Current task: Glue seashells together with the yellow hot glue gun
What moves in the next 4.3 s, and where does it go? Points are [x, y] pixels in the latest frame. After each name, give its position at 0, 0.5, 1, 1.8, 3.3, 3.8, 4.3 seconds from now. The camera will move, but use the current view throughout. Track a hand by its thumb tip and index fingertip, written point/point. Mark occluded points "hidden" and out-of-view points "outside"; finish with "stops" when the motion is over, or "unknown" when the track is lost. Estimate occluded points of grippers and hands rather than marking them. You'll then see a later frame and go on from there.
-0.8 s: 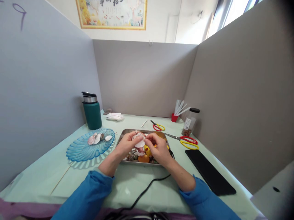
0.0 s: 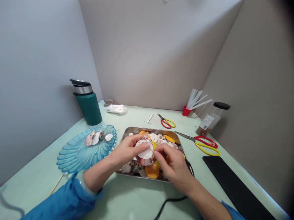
white and pink seashell cluster: [145, 150] [154, 97] [183, 115] [135, 108] [148, 110] [144, 125] [147, 124]
left hand: [152, 144]/[151, 145] [159, 94]/[160, 95] [194, 112]/[188, 114] [141, 102]/[140, 106] [147, 98]/[151, 112] [150, 119]/[143, 124] [153, 118]/[151, 125]
right hand: [157, 153]/[157, 157] [175, 139]/[173, 141] [192, 116]/[193, 112] [144, 103]/[141, 102] unknown

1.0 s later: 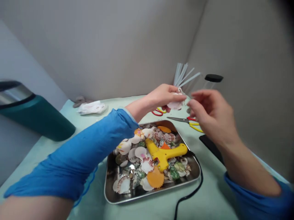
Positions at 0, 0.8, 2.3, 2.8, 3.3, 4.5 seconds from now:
white and pink seashell cluster: [176, 101] [113, 106] [131, 107] [130, 129] [135, 126] [145, 133]
left hand: [189, 94]/[182, 98] [119, 96]/[119, 102] [125, 90]/[135, 108] [137, 119]/[129, 130] [140, 116]/[140, 126] [148, 126]/[150, 131]
right hand: [188, 100]/[188, 94] [123, 97]/[120, 95] unknown

